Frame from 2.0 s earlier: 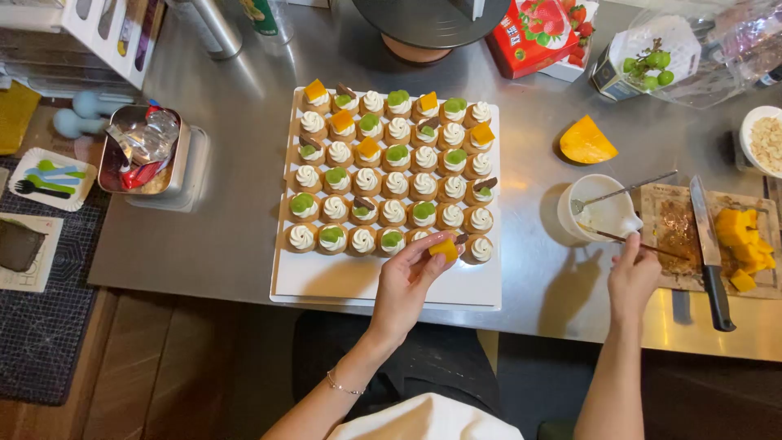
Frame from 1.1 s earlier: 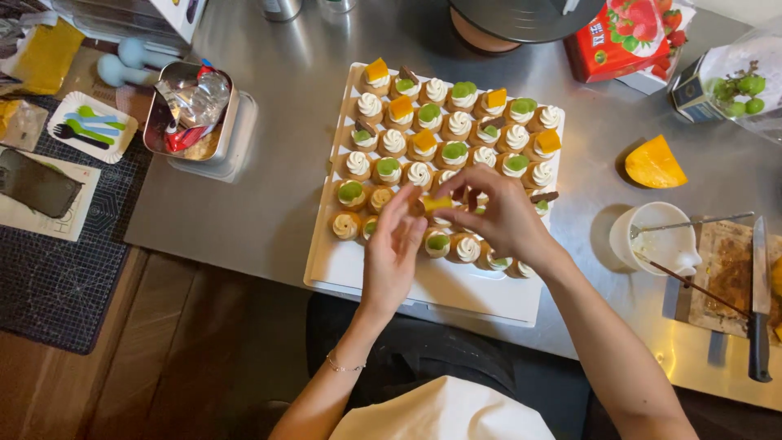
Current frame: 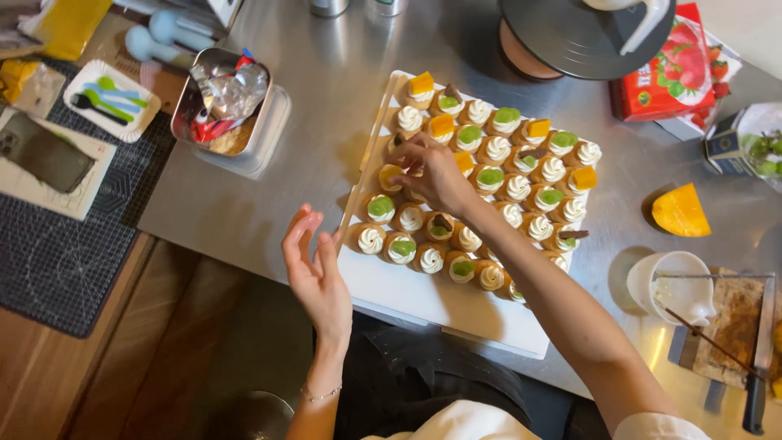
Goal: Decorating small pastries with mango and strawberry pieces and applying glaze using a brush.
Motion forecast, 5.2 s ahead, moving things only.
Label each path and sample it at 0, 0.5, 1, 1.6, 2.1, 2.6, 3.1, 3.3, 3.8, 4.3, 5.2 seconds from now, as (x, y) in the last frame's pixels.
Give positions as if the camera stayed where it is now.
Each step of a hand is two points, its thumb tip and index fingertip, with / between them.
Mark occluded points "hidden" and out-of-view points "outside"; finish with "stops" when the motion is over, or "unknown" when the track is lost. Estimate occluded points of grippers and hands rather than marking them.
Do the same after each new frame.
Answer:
mango cube: hidden hidden hidden hidden hidden outside outside (773, 353) (662, 332) (685, 349) (710, 352)
thin wooden-handled glaze brush: (709, 339) (709, 339) (709, 339) (709, 339) (709, 339) (709, 339) (709, 339) (709, 339) (758, 339) outside outside
left hand: (326, 237)/(312, 216) (446, 258)/(446, 234) (743, 342)/(737, 319) outside outside outside outside outside (670, 347)/(663, 317) (698, 371)/(695, 330) (722, 374)/(718, 337)
right hand: (395, 179)/(391, 159) outside outside (768, 320)/outside (772, 324)/(776, 311) outside outside (687, 379)/(691, 362) (779, 343)/(752, 335) outside outside

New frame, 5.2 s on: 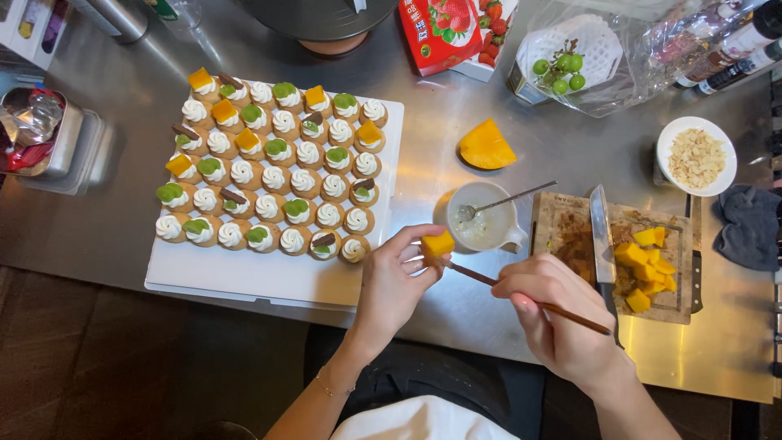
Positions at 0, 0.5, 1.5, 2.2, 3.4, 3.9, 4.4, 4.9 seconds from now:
mango cube: (437, 244) (432, 252) (340, 240) (384, 155) (344, 131) (318, 168) (317, 177) (316, 178)
thin wooden-handled glaze brush: (523, 295) (562, 270) (535, 231) stops
left hand: (448, 262)/(443, 230) (439, 264)/(437, 236) (286, 256)/(293, 234) (102, 257)/(87, 242) (86, 250)/(60, 238) (96, 251)/(75, 240) (101, 246)/(82, 234) (104, 249)/(85, 238)
right hand: (509, 289)/(505, 283) (593, 277)/(570, 279) (286, 257)/(292, 233) (352, 161)/(360, 145) (312, 140)/(310, 125) (289, 175)/(284, 162) (288, 182)/(280, 170) (286, 182)/(279, 167)

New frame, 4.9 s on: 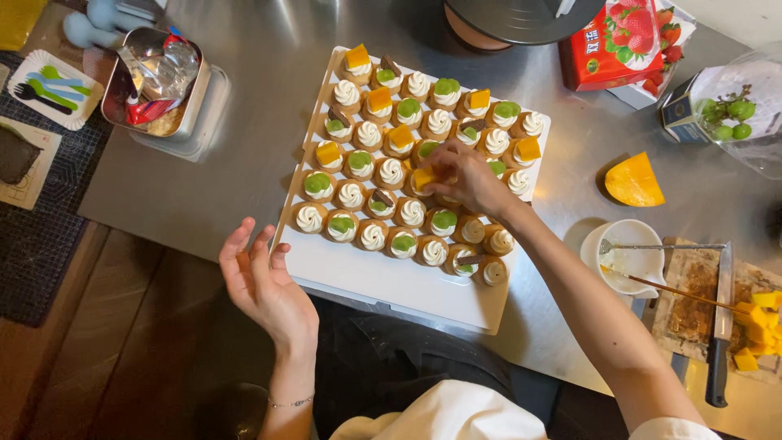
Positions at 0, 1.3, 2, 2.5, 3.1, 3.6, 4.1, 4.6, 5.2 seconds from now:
mango cube: hidden outside outside outside outside (738, 351) (568, 312) (561, 294) (589, 291)
thin wooden-handled glaze brush: (678, 291) (678, 291) (678, 291) (678, 291) (678, 291) (678, 291) (770, 303) (754, 292) (737, 275)
left hand: (260, 245)/(242, 232) (728, 332)/(728, 315) (763, 373)/(762, 367) (751, 381)/(750, 349) (774, 356)/(769, 342) (730, 340)/(740, 334) (548, 303)/(563, 288) (551, 288)/(555, 271) (589, 285)/(586, 253)
right hand: (428, 192)/(424, 174) (751, 352)/(777, 366) outside outside outside outside outside/(772, 302) outside outside/(748, 271)

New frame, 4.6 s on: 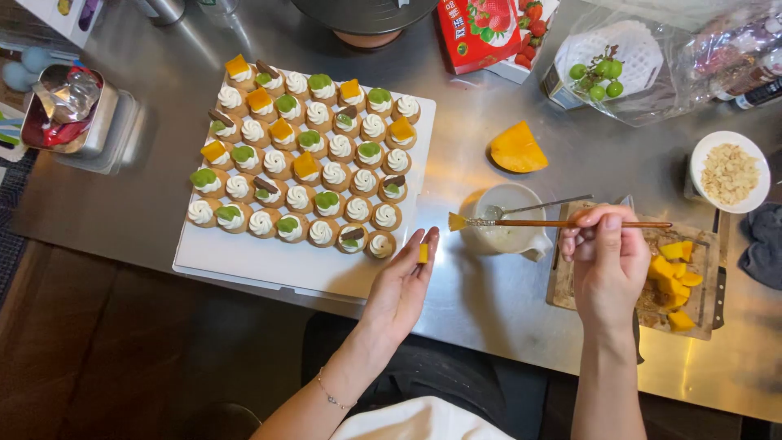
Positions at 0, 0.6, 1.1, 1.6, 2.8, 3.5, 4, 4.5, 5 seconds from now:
mango cube: (424, 253) (411, 236) (429, 233) (416, 241) (372, 156) (373, 172) (369, 173) (379, 181) (379, 181)
thin wooden-handled glaze brush: (560, 224) (523, 206) (538, 225) (593, 232) (566, 248) stops
left hand: (414, 248)/(425, 235) (408, 230)/(419, 208) (415, 228)/(430, 208) (401, 233)/(423, 222) (356, 162)/(356, 141) (365, 171)/(366, 172) (360, 171)/(358, 171) (439, 189)/(455, 185) (615, 271)/(621, 260)
right hand: (617, 217)/(592, 223) (548, 190)/(531, 201) (579, 198)/(555, 216) (632, 241)/(599, 243) (382, 163)/(383, 151) (379, 177)/(377, 168) (378, 178)/(375, 161) outside (706, 280)/(725, 266)

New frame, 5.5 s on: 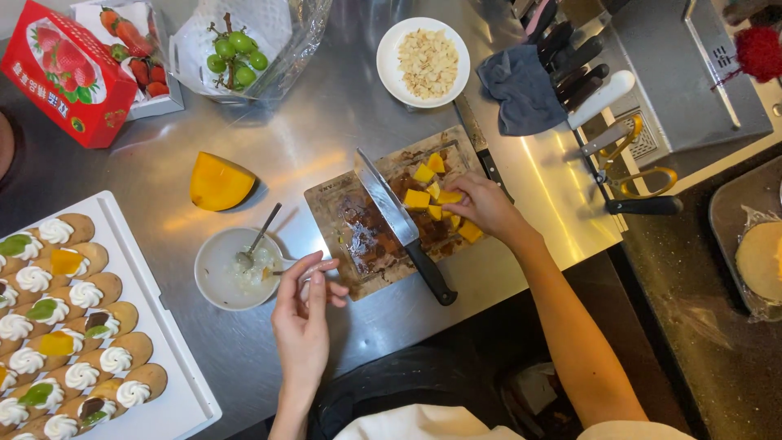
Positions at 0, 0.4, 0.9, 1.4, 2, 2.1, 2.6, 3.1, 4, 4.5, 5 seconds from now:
mango cube: (450, 196) (455, 199) (301, 302) (167, 373) (136, 379) (132, 381) (94, 427) outside (124, 358) (104, 362) (89, 373)
thin wooden-handled glaze brush: (293, 270) (293, 270) (293, 270) (284, 284) outside outside (317, 272) (262, 309) stops
left hand: (319, 276)/(320, 256) (367, 265)/(383, 251) (308, 311)/(309, 272) (144, 378)/(174, 338) (131, 383)/(152, 343) (127, 386)/(149, 345) (96, 427)/(117, 391) outside outside outside outside
right hand: (445, 212)/(447, 192) (448, 207)/(456, 194) (397, 267)/(396, 246) (299, 272)/(296, 272) outside outside (315, 279)/(331, 289) outside (151, 348)/(160, 334) (139, 347)/(126, 336) (134, 361)/(116, 352)

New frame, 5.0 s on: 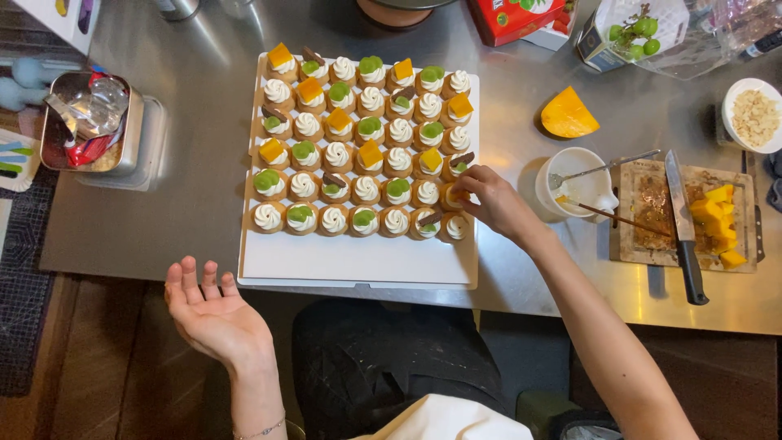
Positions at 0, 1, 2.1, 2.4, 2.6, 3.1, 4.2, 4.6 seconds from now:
mango cube: (705, 211) (705, 211) (715, 186) (701, 223) (609, 234) (536, 213) (544, 206) (551, 212)
thin wooden-handled glaze brush: (615, 216) (615, 216) (615, 216) (615, 216) (615, 216) (615, 216) (687, 219) (677, 213)
left hand: (170, 285)/(175, 267) (598, 213)/(593, 195) (710, 202)/(704, 189) (697, 224)/(688, 206) (610, 238)/(605, 226) (532, 220)/(527, 203) (545, 210)/(540, 193) (544, 214)/(542, 199)
right hand: (460, 207)/(455, 193) (728, 224)/(753, 209) (726, 189)/(711, 175) (739, 222)/(730, 204) (705, 231)/(704, 217) (616, 211)/(634, 196) (710, 214)/(676, 220) (707, 201)/(671, 214)

